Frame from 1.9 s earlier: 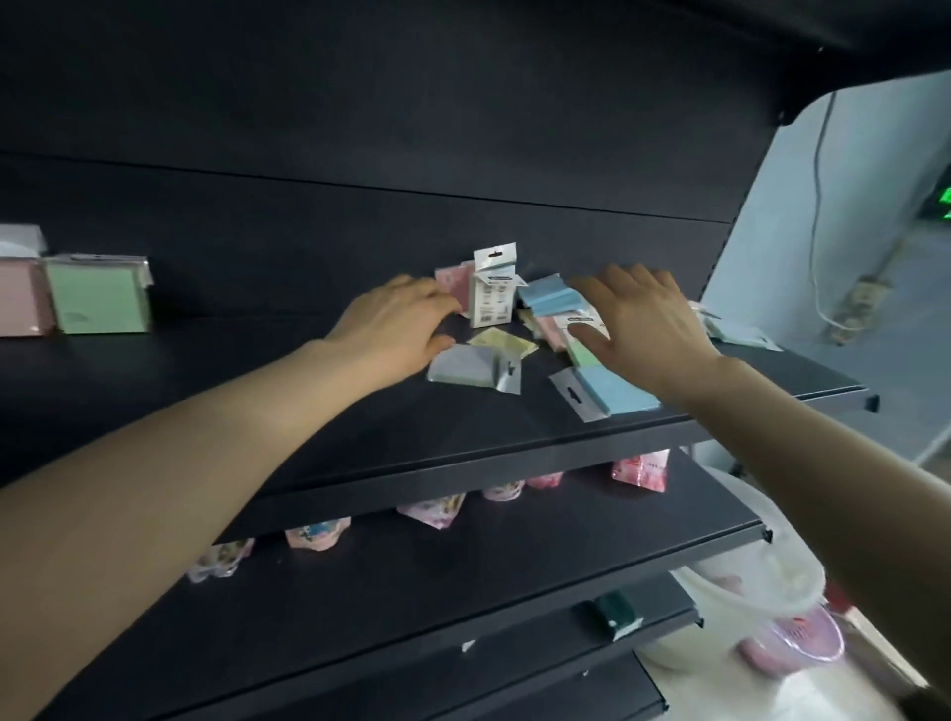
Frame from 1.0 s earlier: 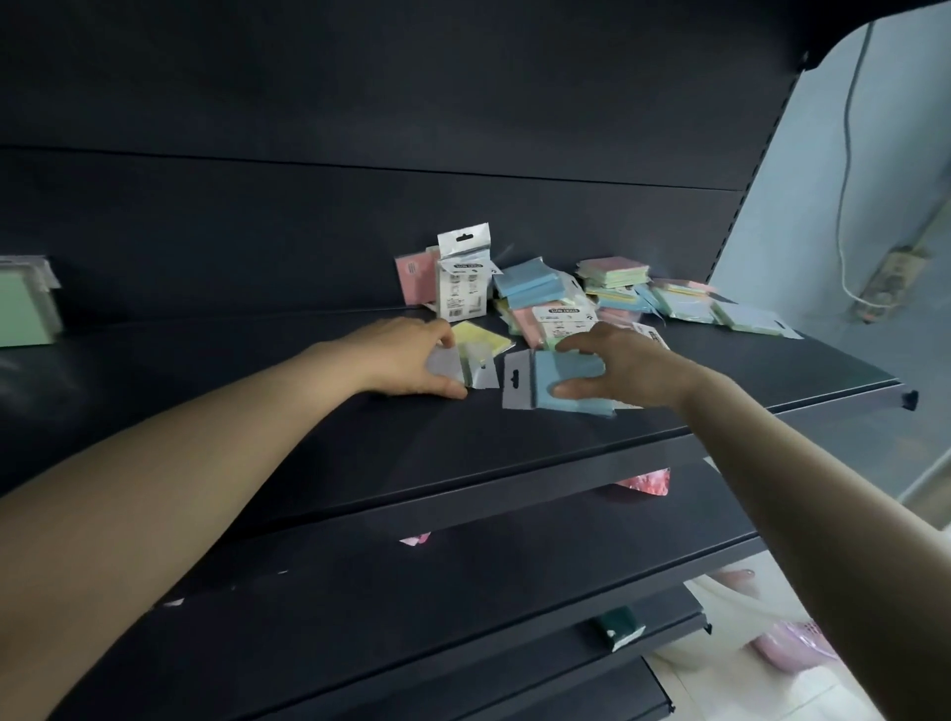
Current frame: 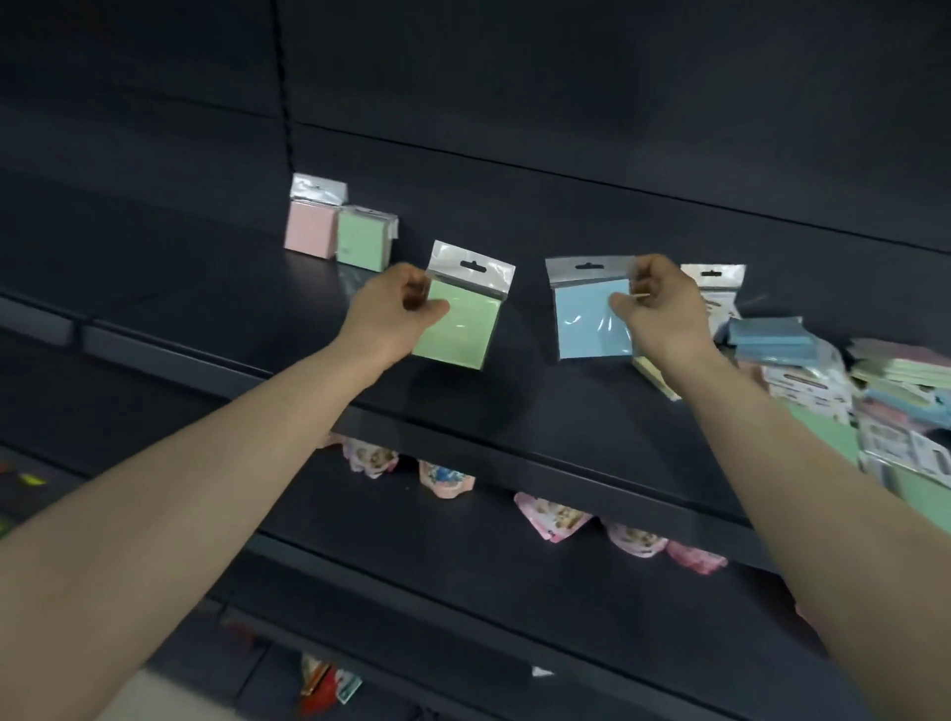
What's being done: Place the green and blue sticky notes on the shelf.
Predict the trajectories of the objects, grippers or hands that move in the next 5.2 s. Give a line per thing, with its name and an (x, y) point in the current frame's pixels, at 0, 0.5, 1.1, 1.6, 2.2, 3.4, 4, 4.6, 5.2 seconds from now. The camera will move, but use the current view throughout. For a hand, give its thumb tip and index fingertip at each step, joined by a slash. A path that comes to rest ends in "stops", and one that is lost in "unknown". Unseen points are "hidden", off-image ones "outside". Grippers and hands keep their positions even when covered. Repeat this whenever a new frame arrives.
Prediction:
green sticky note pack with plain header: (461, 315) (322, 243) (314, 220) (321, 215) (320, 211) (337, 221) (368, 240) (355, 237) (359, 240)
blue sticky note pack with plain header: (591, 309) (443, 254) (413, 230) (408, 236) (418, 240) (427, 246) stops
left hand: (447, 298)/(432, 279) (300, 226)/(294, 215) (295, 205)/(288, 196) (302, 198)/(298, 188) (300, 194)/(295, 184) (323, 206)/(318, 198) (272, 232)/(286, 195) (286, 247)/(308, 211) (290, 242)/(308, 208)
right hand: (616, 295)/(623, 277) (469, 250)/(469, 235) (437, 221)/(437, 213) (434, 230)/(432, 221) (447, 232)/(450, 220) (351, 196)/(359, 181) (372, 228)/(371, 221) (362, 229)/(368, 200) (366, 228)/(372, 206)

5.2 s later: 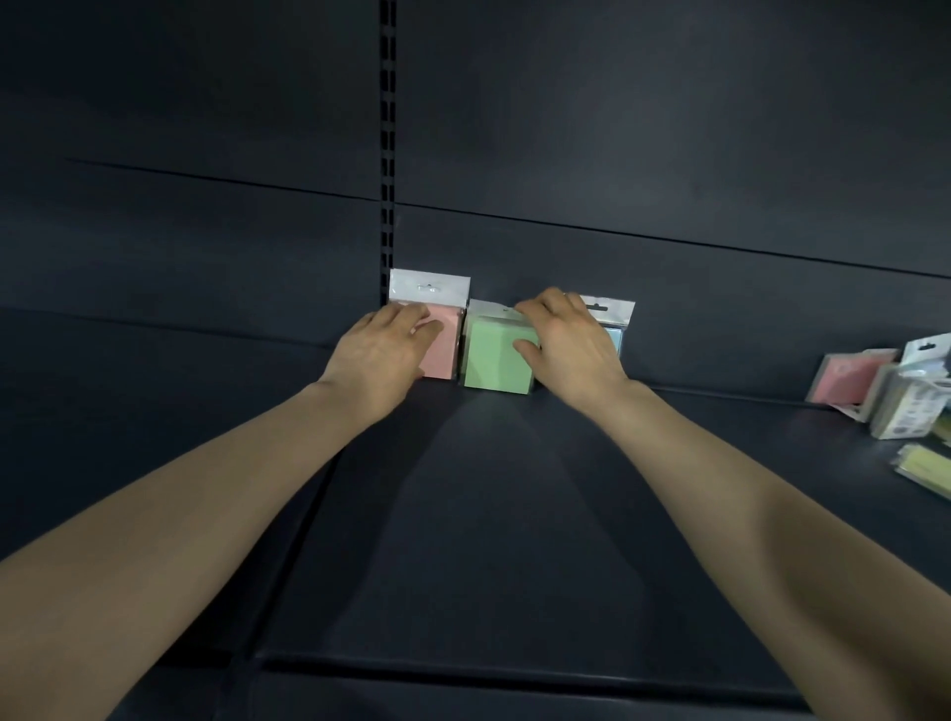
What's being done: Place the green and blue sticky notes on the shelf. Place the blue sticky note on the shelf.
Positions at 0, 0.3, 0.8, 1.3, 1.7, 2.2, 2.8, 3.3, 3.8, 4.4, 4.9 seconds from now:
blue sticky note pack with printed label: (909, 406) (909, 406) (909, 406) (909, 406) (909, 406) (909, 406) (927, 406) (924, 413) outside (944, 475) (772, 490)
left hand: (412, 369)/(430, 319) (413, 366)/(429, 312) (558, 365)/(581, 310) outside outside (916, 418)/outside (918, 398)/outside outside outside outside (809, 496)/(795, 460)
right hand: (524, 340)/(521, 307) (553, 327)/(557, 282) (748, 403)/(755, 360) outside outside outside outside outside outside outside outside

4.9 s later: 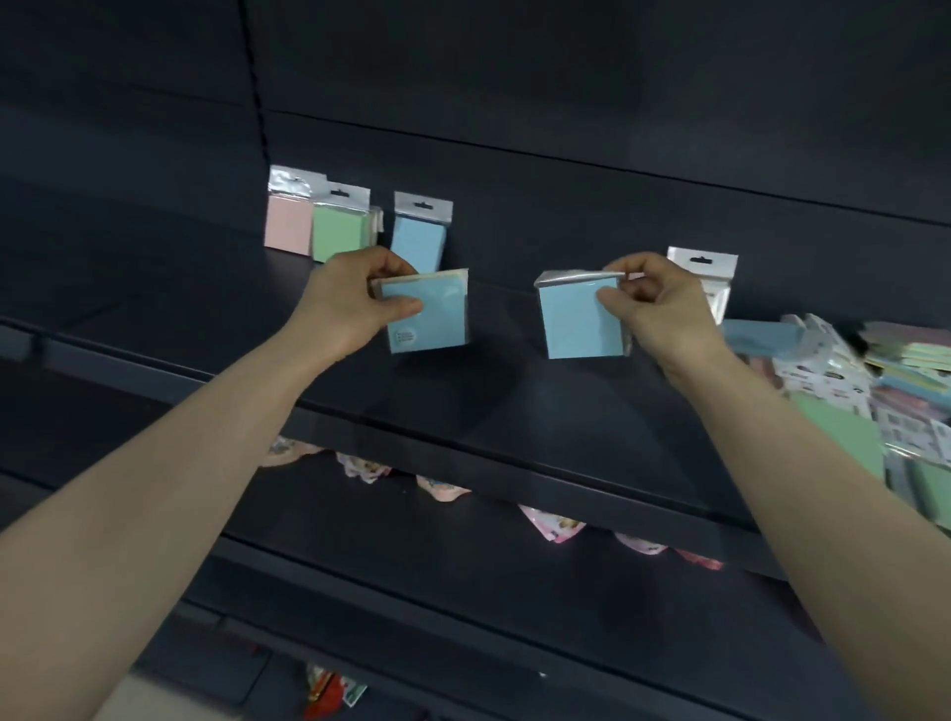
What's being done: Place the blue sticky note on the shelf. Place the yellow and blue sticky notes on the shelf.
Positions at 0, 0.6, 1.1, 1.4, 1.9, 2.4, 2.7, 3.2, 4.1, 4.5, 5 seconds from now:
blue sticky note pack with printed label: (426, 312) (321, 263) (311, 251) (313, 248) (331, 252) (410, 261) (427, 261) (417, 260) (420, 250) (411, 238) (411, 238)
blue sticky note pack with folded header: (581, 315) (388, 241) (361, 230) (363, 225) (359, 201) (359, 201) (359, 201) (359, 201) hidden hidden hidden
left hand: (419, 302)/(415, 276) (300, 242)/(303, 226) (287, 229)/(292, 214) (291, 227)/(294, 213) (311, 225)/(316, 217) (392, 232)/(401, 225) (405, 231)/(412, 217) (401, 239)/(402, 221) (373, 280)/(408, 256) (392, 281)/(411, 249) (426, 260)/(443, 220)
right hand: (602, 293)/(606, 276) (457, 241)/(460, 231) (429, 238)/(430, 225) (445, 236)/(439, 224) (450, 221)/(451, 212) (504, 247)/(507, 238) (511, 245)/(513, 236) (455, 228)/(448, 242) (469, 212)/(445, 203) (501, 230)/(501, 206) (545, 260)/(555, 235)

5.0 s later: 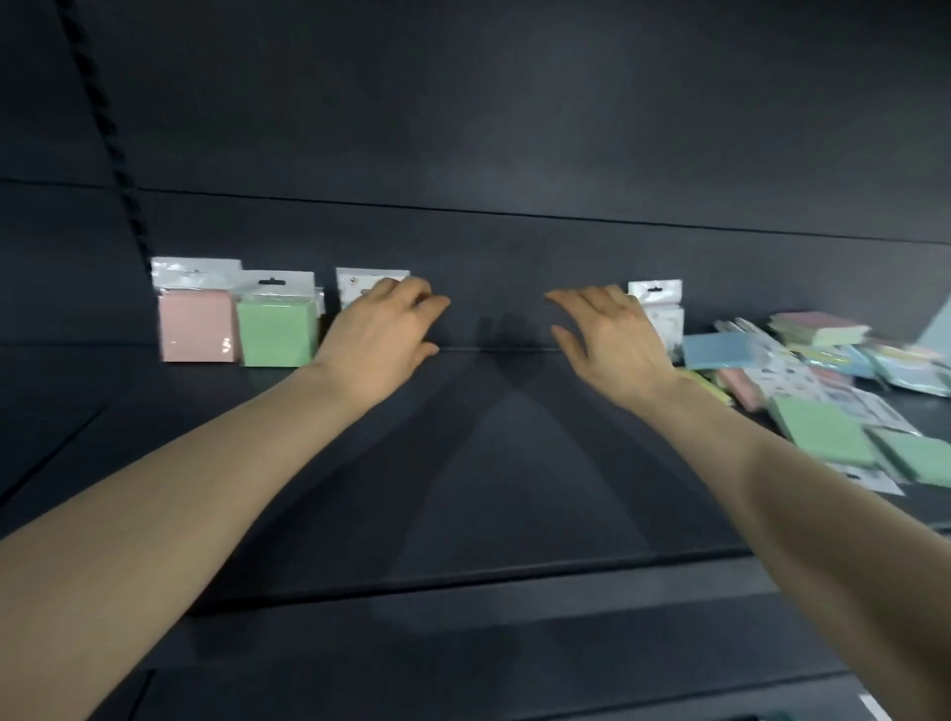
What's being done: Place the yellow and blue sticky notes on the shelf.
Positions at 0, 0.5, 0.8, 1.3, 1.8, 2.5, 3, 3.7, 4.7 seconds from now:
yellow sticky note pack: (707, 388) (707, 388) (707, 388) (698, 405) (680, 390) (646, 379) (474, 369) (266, 339) (277, 333)
blue sticky note pack with clear header: (719, 351) (719, 351) (719, 351) (719, 351) (712, 350) (705, 343) (578, 346) (397, 338) (378, 329)
left hand: (426, 349)/(435, 301) (660, 364)/(658, 321) (724, 403)/(687, 379) (743, 431)/(692, 363) (703, 379)/(718, 352) (660, 345)/(635, 335) (474, 331)/(451, 348) (234, 297)/(229, 301) (249, 291)/(244, 297)
right hand: (561, 326)/(557, 297) (803, 363)/(787, 334) (873, 364)/(856, 332) (793, 378)/(780, 343) (726, 358)/(728, 330) (709, 353)/(729, 305) (589, 327)/(596, 318) (412, 315)/(415, 306) (400, 321)/(398, 272)

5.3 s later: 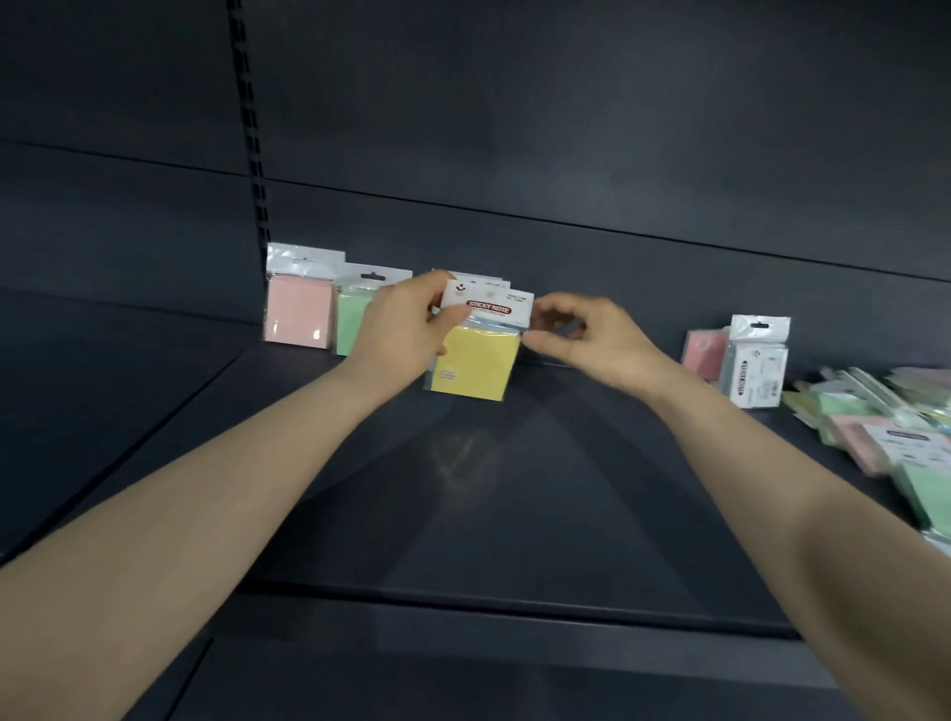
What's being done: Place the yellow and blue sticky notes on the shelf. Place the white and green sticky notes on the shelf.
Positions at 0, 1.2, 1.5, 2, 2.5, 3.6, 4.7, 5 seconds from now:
yellow sticky note pack: (478, 348) (556, 341) stops
green sticky note pack with white back: (929, 501) (929, 501) (929, 501) (929, 501) (929, 501) (929, 501) (877, 510) (827, 460)
left hand: (464, 302)/(460, 307) (466, 369)/(484, 317) (471, 365)/(488, 311) (474, 363)/(488, 309) (472, 363)/(484, 315) (819, 425)/(826, 384) outside/(892, 476) (887, 462)/(869, 425)
right hand: (525, 338)/(520, 320) (582, 328)/(583, 320) (579, 324)/(586, 321) (576, 322)/(586, 313) (598, 318)/(606, 299) outside outside/(930, 423) outside

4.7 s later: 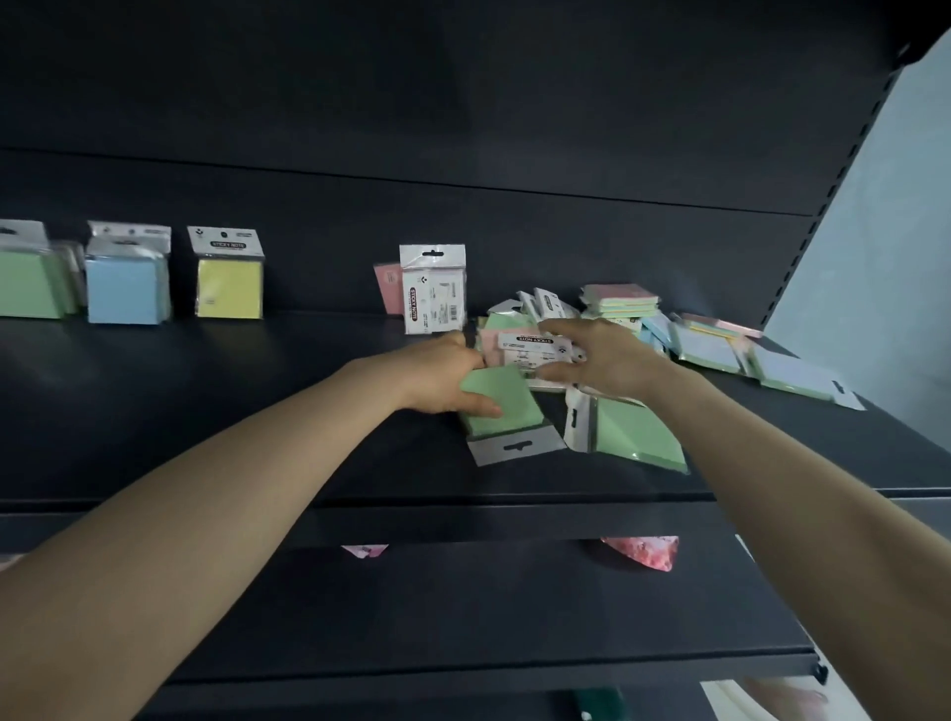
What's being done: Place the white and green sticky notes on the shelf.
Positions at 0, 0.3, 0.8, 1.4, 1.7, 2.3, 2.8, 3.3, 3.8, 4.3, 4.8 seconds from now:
green sticky note pack with white back: (504, 409) (460, 368) (455, 361) (435, 346) (369, 342) (38, 304) outside outside outside outside (65, 270)
green sticky note pack with printed label: (536, 352) (546, 340) (589, 354) (573, 315) (499, 289) (229, 266) (3, 275) outside outside outside outside
left hand: (504, 410)/(488, 372) (457, 357)/(451, 326) (417, 340)/(454, 359) (412, 352)/(412, 303) (326, 337)/(326, 315) outside outside outside outside outside outside
right hand: (539, 372)/(541, 324) (542, 333)/(555, 322) (610, 338)/(586, 333) (577, 324)/(610, 292) (498, 293)/(506, 275) (217, 259)/(220, 238) outside outside (8, 259)/(3, 224) outside outside

